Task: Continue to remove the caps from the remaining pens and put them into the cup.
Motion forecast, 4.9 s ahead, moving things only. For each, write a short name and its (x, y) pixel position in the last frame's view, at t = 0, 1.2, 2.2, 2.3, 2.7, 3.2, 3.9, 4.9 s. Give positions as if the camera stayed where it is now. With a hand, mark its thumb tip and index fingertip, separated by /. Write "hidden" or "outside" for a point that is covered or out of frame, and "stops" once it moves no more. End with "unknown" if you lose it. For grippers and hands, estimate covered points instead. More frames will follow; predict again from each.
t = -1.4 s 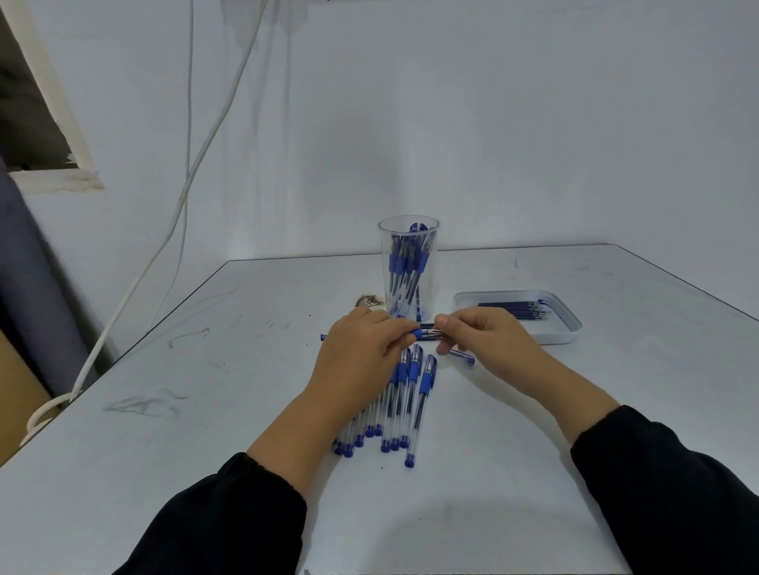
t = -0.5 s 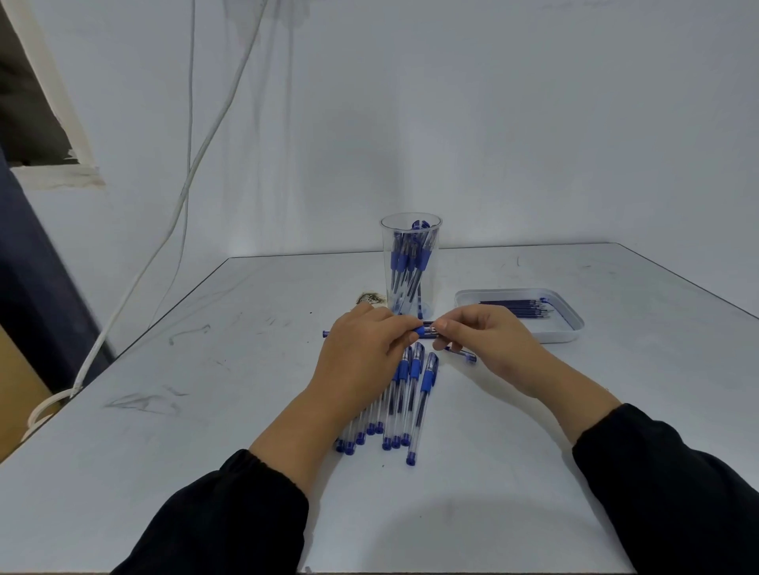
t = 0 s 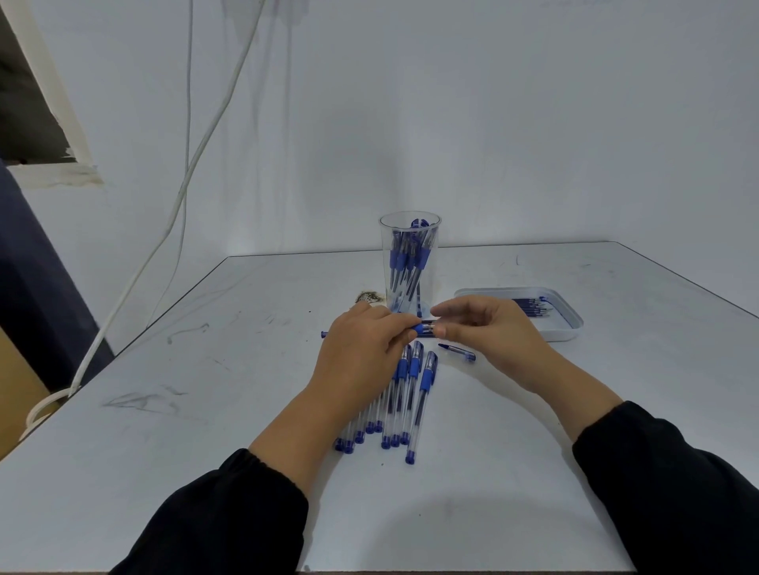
blue gel pen: (415, 331) (411, 330) (378, 314) (367, 307) (367, 306) (373, 309) (395, 320) (389, 313)
small metal pen tip: (434, 330) (454, 357) stops
dark blue ink refill: hidden hidden (434, 313) (446, 309) (424, 319) (413, 321) (424, 320) (424, 320)
blue ink refill with clear end: hidden hidden hidden hidden hidden hidden (498, 313) (441, 307)
left hand: (412, 326)/(418, 313) (407, 325)/(413, 312) (370, 312)/(379, 300) (356, 305)/(365, 294) (356, 302)/(363, 293) (363, 305)/(371, 293) (383, 317)/(393, 308) (380, 311)/(383, 298)
right hand: (431, 325)/(430, 317) (452, 354)/(442, 350) (472, 310)/(464, 311) (482, 308)/(474, 309) (455, 307)/(450, 310) (440, 307)/(435, 305) (519, 312)/(500, 313) (459, 292)/(449, 296)

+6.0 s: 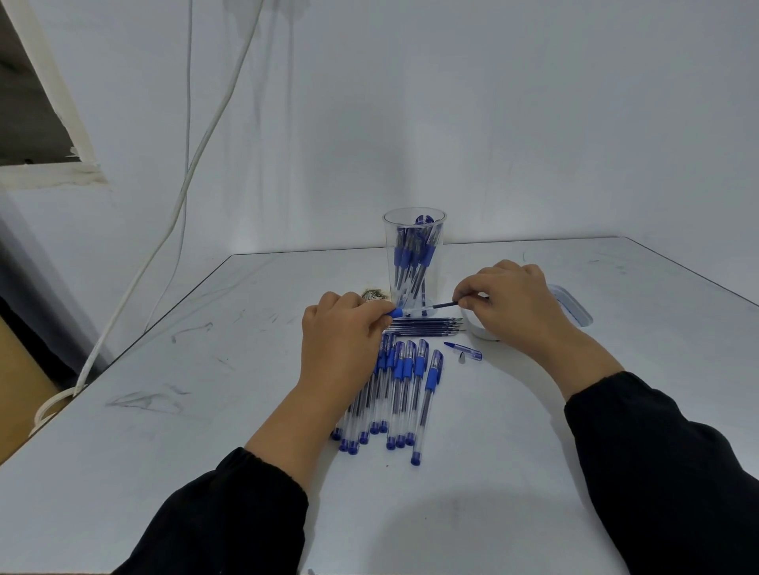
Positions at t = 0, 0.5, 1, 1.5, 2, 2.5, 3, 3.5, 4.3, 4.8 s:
blue gel pen: (394, 313) (392, 313) (394, 313) (402, 316) (396, 312) (404, 315) (405, 316) (402, 313) (407, 315) (410, 313)
small metal pen tip: (461, 357) (461, 357) (461, 357) (461, 357) (461, 357) (461, 357) (462, 357) (449, 305) (427, 316) (426, 313)
blue ink refill with clear end: (446, 305) (445, 304) (441, 306) (419, 314) (433, 308) (423, 315) hidden hidden hidden hidden
left hand: (384, 310)/(389, 297) (381, 310)/(386, 297) (383, 310)/(387, 298) (392, 314)/(399, 299) (386, 308)/(391, 295) (395, 314)/(401, 301) (395, 316)/(401, 303) (391, 313)/(397, 299) (397, 317)/(403, 302) (398, 315)/(405, 300)
right hand: (463, 287)/(451, 291) (462, 287)/(451, 291) (457, 287)/(447, 292) (424, 300)/(414, 289) (466, 306)/(462, 303) (434, 306)/(433, 298) (458, 350)/(452, 347) (446, 306)/(448, 300) (434, 319)/(430, 310) (425, 304)/(425, 315)

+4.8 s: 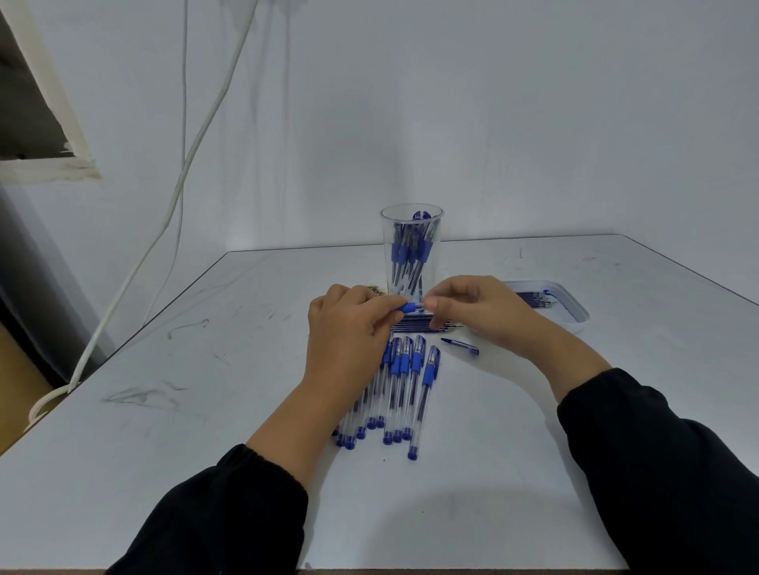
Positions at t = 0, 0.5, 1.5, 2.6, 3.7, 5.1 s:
clear pen cap with blue clip: (460, 345) (460, 345) (460, 345) (458, 321) (446, 299) (449, 305)
right hand: (422, 299)/(422, 311) (420, 302)/(420, 312) (420, 308)/(422, 311) (453, 320)/(454, 322) (424, 302)/(420, 296) (415, 308)/(413, 305)

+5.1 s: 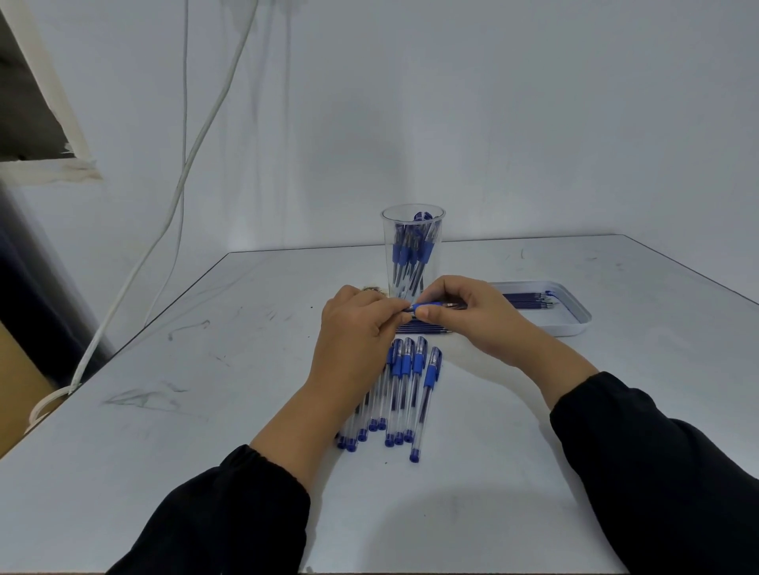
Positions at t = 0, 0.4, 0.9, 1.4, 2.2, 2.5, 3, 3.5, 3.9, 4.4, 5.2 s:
blue gel pen: (410, 308) (412, 281) (444, 186) (414, 245) hidden hidden hidden hidden hidden hidden hidden
clear pen cap with blue clip: (451, 306) (463, 266) (486, 161) hidden hidden hidden hidden hidden hidden hidden hidden
blue gel pen: hidden hidden hidden hidden (344, 391) (344, 387) (346, 394) (390, 323) (408, 335) (417, 335) (397, 326)
clear pen cap with blue clip: hidden hidden hidden hidden hidden hidden hidden (407, 314) (423, 334) (437, 338) (461, 354)
left hand: (406, 309)/(406, 300) (388, 292)/(386, 269) (427, 254)/(374, 218) (428, 247)/(390, 221) (373, 308)/(366, 308) (375, 333)/(343, 333) (365, 338)/(343, 356) (400, 300)/(388, 308) (423, 326)/(414, 336) (431, 329)/(430, 319) (393, 321)/(410, 301)
right hand: (416, 309)/(414, 306) (455, 262)/(464, 249) (477, 162)/(490, 150) (411, 194)/(411, 210) (443, 284)/(435, 291) (442, 311)/(435, 319) (444, 312)/(436, 320) (435, 315)/(424, 305) (428, 330)/(420, 320) (437, 327)/(424, 323) (469, 337)/(460, 329)

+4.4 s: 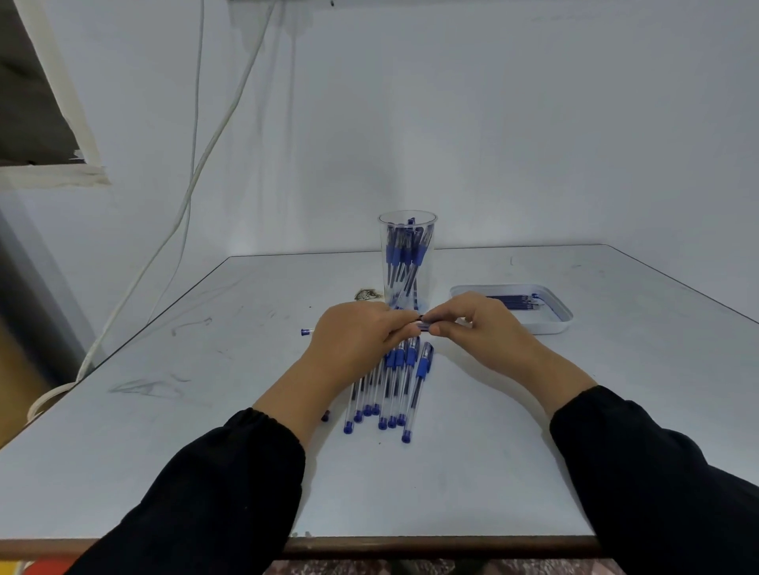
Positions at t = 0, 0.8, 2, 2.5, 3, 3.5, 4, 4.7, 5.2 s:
blue gel pen: (409, 327) (391, 319) (407, 318) (409, 320) (407, 319) (406, 318) (398, 315) (404, 320) (384, 310)
clear pen cap with blue clip: (427, 325) (450, 344) stops
small metal pen tip: hidden hidden (424, 317) (425, 320) (425, 317) (427, 317) (451, 352) stops
left hand: (422, 322)/(422, 314) (388, 316)/(404, 297) (401, 313)/(403, 304) (401, 317)/(404, 308) (401, 313)/(404, 304) (400, 314)/(404, 303) (393, 310)/(395, 300) (397, 315)/(404, 307) (374, 306)/(382, 296)
right hand: (428, 321)/(416, 317) (458, 333)/(450, 326) (424, 310)/(422, 310) (427, 312)/(423, 316) (424, 318)/(426, 306) (432, 321)/(430, 312) (449, 349)/(442, 350) (432, 316)/(426, 307) (448, 306)/(442, 307)

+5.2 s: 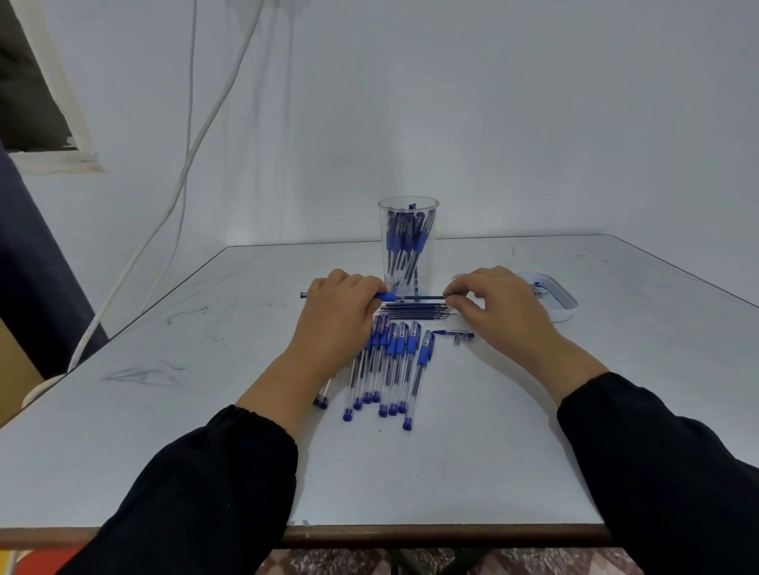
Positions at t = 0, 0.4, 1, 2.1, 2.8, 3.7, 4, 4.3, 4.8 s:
blue gel pen: (384, 296) (355, 283) (363, 287) (378, 295) (380, 297) (382, 292) stops
dark blue ink refill: (422, 296) (439, 289) (413, 304) (419, 304) stops
blue ink refill with clear end: hidden hidden hidden (492, 296) (491, 303) (444, 282) (435, 284) stops
left hand: (374, 292)/(383, 283) (342, 281)/(351, 274) (352, 283)/(362, 276) (367, 290)/(377, 282) (370, 291)/(379, 283) (370, 286)/(378, 278) stops
right hand: (450, 292)/(444, 293) (470, 285)/(463, 286) (438, 293)/(433, 292) (512, 295)/(503, 296) (513, 297)/(500, 301) (459, 269)/(452, 274) (447, 271)/(441, 274) stops

